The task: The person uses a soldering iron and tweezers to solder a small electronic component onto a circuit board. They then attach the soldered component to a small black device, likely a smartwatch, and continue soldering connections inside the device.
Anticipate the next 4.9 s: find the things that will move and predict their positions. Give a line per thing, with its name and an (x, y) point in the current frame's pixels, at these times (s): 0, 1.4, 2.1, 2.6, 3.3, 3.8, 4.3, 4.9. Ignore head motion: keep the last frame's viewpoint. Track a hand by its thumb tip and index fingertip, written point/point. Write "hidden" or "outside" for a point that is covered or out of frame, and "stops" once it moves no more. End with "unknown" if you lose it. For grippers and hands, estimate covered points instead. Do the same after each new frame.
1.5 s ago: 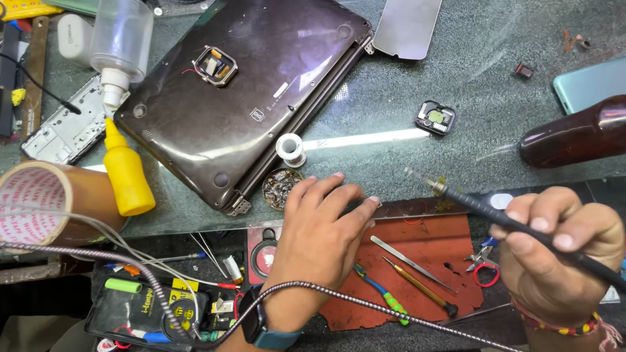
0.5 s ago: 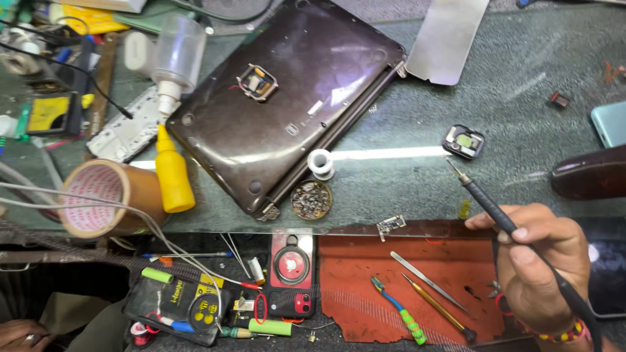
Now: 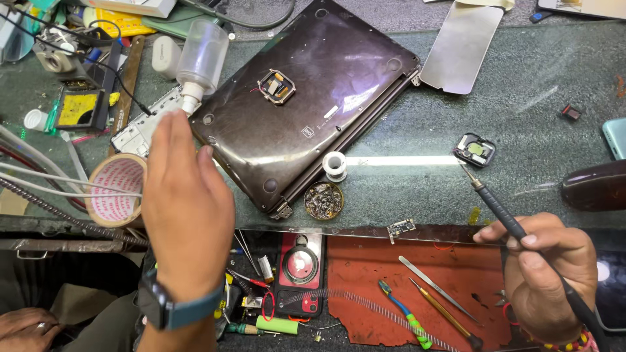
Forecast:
black soldering iron: (515, 229) (530, 244) (508, 283) (502, 302) (507, 313) (506, 310) (506, 312) (509, 317)
small circuit board: (401, 230) (401, 230) (408, 227) (411, 225) (411, 220) stops
left hand: (204, 159)/(179, 123) (178, 183)/(64, 167) (401, 242)/(407, 215) (405, 232)/(405, 214) (406, 224)/(406, 207) stops
right hand: (528, 255)/(528, 249) (516, 251)/(538, 248) (489, 286)/(510, 276) (519, 310)/(511, 295) (525, 322)/(518, 302) (524, 318)/(518, 298) (522, 319)/(514, 300) (526, 323)/(519, 304)

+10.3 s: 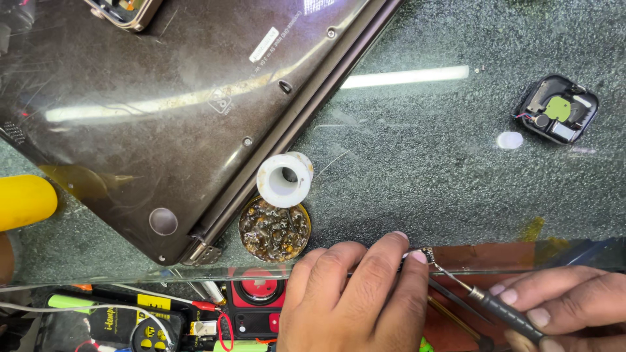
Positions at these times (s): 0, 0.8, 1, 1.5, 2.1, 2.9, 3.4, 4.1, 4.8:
black soldering iron: (524, 326) (524, 323) (522, 321) (525, 323) (524, 324) (522, 317) stops
right hand: (538, 335)/(540, 316) (535, 329)/(534, 313) (535, 332)/(537, 312) (531, 328)/(543, 309) (538, 335)/(536, 318) (532, 332)/(539, 317) (535, 327)/(542, 304) (530, 323)/(540, 304) (535, 323)/(544, 300)

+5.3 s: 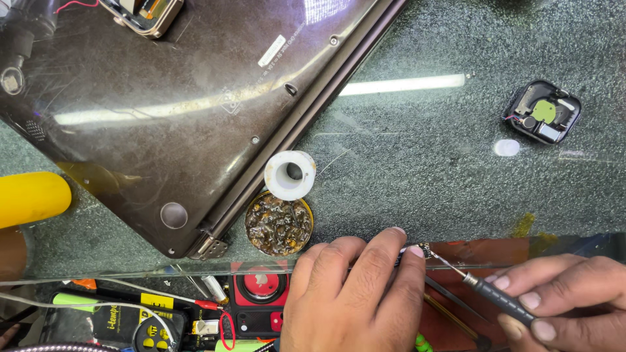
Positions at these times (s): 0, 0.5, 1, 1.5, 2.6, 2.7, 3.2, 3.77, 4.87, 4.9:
black soldering iron: (519, 312) (518, 311) (517, 309) (520, 310) (617, 213) (625, 240) (592, 286) (601, 272) hidden hidden
black smartwatch back case: (543, 112) (543, 112) (543, 112) (543, 112) (551, 152) (543, 187) (499, 257) (500, 254) (488, 248) (488, 248)
small circuit board: (416, 250) (416, 251) (414, 249) (415, 250) (415, 271) (415, 271) (421, 275) hidden hidden hidden
left hand: (413, 281)/(414, 249) (412, 282)/(415, 251) (412, 278)/(413, 250) (411, 282)/(414, 251) (403, 311)/(422, 273) (403, 311)/(422, 276) (424, 306)/(423, 270) (480, 256)/(484, 217) (423, 285)/(430, 255) (423, 284)/(430, 255)
right hand: (530, 323)/(535, 307) (525, 323)/(526, 306) (524, 319)/(526, 305) (528, 318)/(538, 311) (532, 169)/(616, 173) (531, 206)/(615, 201) (493, 273)/(563, 274) (496, 273)/(562, 269) (497, 285)/(521, 225) (496, 284)/(521, 224)

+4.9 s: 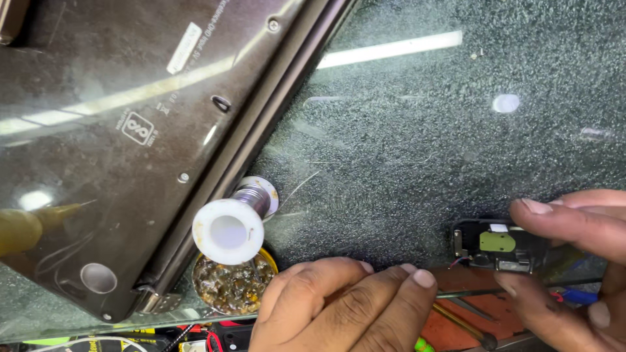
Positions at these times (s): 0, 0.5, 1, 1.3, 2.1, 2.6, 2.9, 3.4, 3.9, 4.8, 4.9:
black smartwatch back case: (496, 245) (489, 241) (487, 242) (489, 242) (493, 242) (494, 243) (493, 244) (492, 245) (493, 249) (485, 246) (483, 244)
left hand: (423, 311)/(429, 278) (408, 309)/(414, 273) (424, 289)/(415, 268) (422, 301)/(418, 270) (424, 314)/(418, 275) (424, 314)/(419, 281) (424, 317)/(419, 284) (422, 313)/(418, 286) (426, 318)/(418, 281) (430, 315)/(435, 282) (427, 314)/(439, 283)
right hand: (503, 276)/(533, 213) (492, 268)/(554, 279) (489, 274)/(563, 292) (491, 272)/(543, 287) (497, 272)/(521, 217) (496, 274)/(520, 218) (495, 275)/(522, 217) (495, 276)/(522, 218) (492, 282)/(522, 261) (486, 271)/(566, 286) (492, 270)/(569, 297)

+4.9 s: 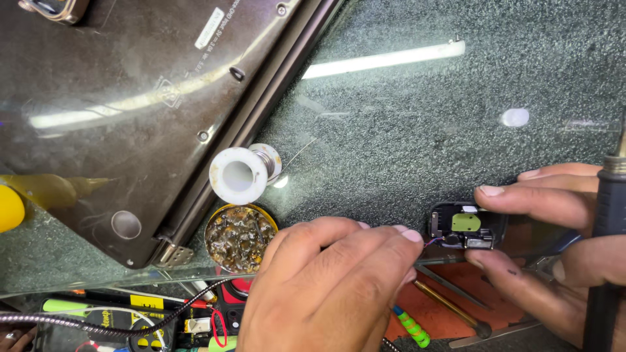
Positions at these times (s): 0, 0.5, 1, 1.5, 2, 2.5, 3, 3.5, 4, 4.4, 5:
black soldering iron: (608, 240) (609, 261) (564, 279) (507, 304) (485, 300) (495, 314) (501, 323) (479, 301) (461, 321) (507, 323) (582, 297)
black smartwatch back case: (467, 226) (465, 230) (459, 214) (450, 203) (448, 201) (442, 197) (440, 201) (440, 202) (440, 201) (440, 203) (447, 196)
left hand: (405, 275)/(413, 241) (447, 230)/(449, 181) (444, 214)/(440, 163) (429, 204)/(422, 143) (426, 202)/(421, 141) (421, 198)/(413, 139) (418, 204)/(411, 139) (417, 208)/(410, 149) (418, 201)/(410, 143) (415, 207)/(410, 143) (415, 224)/(400, 172)
right hand: (478, 255)/(547, 277) (493, 268)/(554, 277) (450, 245)/(503, 201) (390, 276)/(450, 307) (376, 280)/(422, 301) (383, 286)/(408, 305) (382, 280)/(426, 325) (387, 276)/(427, 315) (383, 285)/(387, 296) (388, 270)/(414, 303) (472, 227)/(549, 216)

